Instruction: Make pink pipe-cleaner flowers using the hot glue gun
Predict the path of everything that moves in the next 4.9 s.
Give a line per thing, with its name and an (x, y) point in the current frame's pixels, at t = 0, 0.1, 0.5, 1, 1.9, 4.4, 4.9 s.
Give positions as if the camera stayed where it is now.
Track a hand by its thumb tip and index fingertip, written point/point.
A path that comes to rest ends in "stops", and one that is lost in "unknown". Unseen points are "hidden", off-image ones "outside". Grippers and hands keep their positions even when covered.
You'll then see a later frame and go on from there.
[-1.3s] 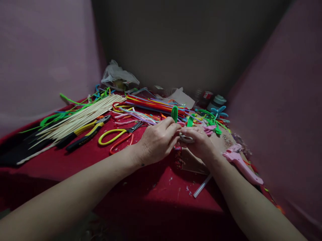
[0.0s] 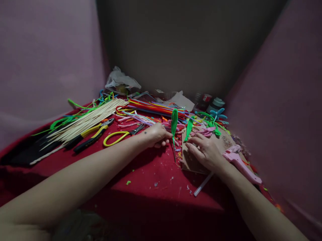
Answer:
pink pipe-cleaner flower with green leaf: (174, 125) (174, 124) (178, 118) (174, 112) (170, 121) (205, 111) (205, 111)
left hand: (174, 135)/(169, 138) (177, 137)/(172, 140) (182, 134)/(178, 137) (178, 124)/(175, 121) (175, 126)/(180, 123) (170, 134)/(171, 135) (169, 133)/(170, 134)
right hand: (188, 141)/(187, 145) (190, 146)/(187, 147) (190, 142)/(187, 145) (173, 129)/(171, 133) (174, 130)/(172, 134) unknown

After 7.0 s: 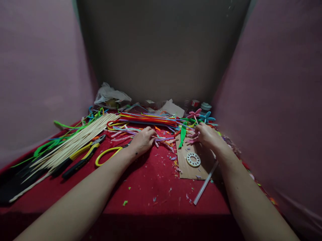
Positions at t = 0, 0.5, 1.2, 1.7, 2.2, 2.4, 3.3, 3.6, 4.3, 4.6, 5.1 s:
pink pipe-cleaner petal: hidden hidden (194, 133) (171, 126) (175, 129) (176, 131) (174, 134) stops
left hand: (155, 137)/(157, 137) (155, 137)/(157, 137) (154, 136)/(156, 137) (169, 127)/(171, 135) (179, 136)/(175, 143) (179, 138)/(174, 146) (172, 137)/(171, 143) (171, 139)/(169, 145) (175, 140)/(170, 148) stops
right hand: (199, 136)/(195, 135) (198, 137)/(197, 140) (199, 129)/(196, 132) (178, 136)/(170, 137) (177, 131)/(176, 127) (176, 133)/(175, 135) (177, 138)/(172, 137) (176, 137)/(174, 138) (174, 134)/(173, 136) (174, 134)/(175, 138) (177, 132)/(176, 136)

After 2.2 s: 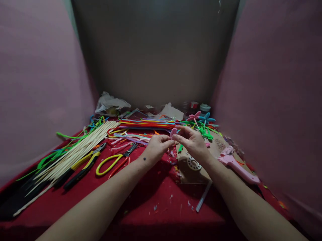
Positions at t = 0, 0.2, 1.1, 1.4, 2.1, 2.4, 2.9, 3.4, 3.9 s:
pink hot glue gun: (236, 165) (236, 165) (236, 165) (236, 165) (236, 165) (236, 165) (236, 165) (236, 165) (232, 157)
pink pipe-cleaner petal: (174, 133) (175, 136) (174, 138) (173, 140) (171, 141) (172, 142) (172, 141) (169, 141) (168, 139)
left hand: (178, 141)/(174, 148) (177, 142)/(174, 150) (171, 142)/(171, 147) (170, 143)/(169, 150) (174, 144)/(170, 153) (174, 145)/(170, 154) (175, 145)/(172, 153) (175, 145)/(171, 153) (172, 143)/(168, 152)
right hand: (175, 136)/(175, 132) (174, 137)/(174, 140) (176, 142)/(171, 142) (175, 141)/(173, 143) (173, 138)/(172, 141) (173, 139)/(174, 142) (176, 136)/(175, 140) (211, 139)/(206, 134) (236, 167)/(236, 152)

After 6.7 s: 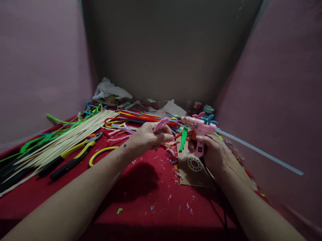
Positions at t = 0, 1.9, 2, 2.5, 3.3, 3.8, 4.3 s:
pink hot glue gun: (200, 130) (198, 139) (197, 141) (195, 141) (207, 132) (205, 133) (197, 136)
pink pipe-cleaner petal: (161, 125) hidden outside (84, 198) (151, 135) (165, 125) (165, 129)
right hand: (197, 138)/(190, 136) (190, 145)/(185, 142) (190, 145)/(185, 142) (190, 146)/(185, 143) (197, 138)/(192, 136) (196, 139)/(193, 146) (191, 143)/(188, 149)

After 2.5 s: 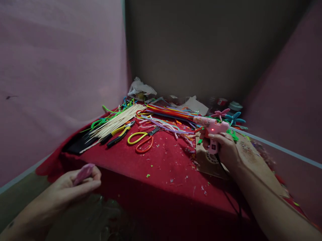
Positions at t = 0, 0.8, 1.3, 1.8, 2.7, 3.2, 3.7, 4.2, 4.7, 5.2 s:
pink hot glue gun: (214, 129) (221, 124) (221, 126) (216, 129) stops
pink pipe-cleaner petal: (127, 159) (174, 123) (186, 116) (186, 120) stops
right hand: (209, 136)/(204, 134) (217, 130)/(212, 128) (215, 131)/(212, 137) (210, 133)/(207, 139) stops

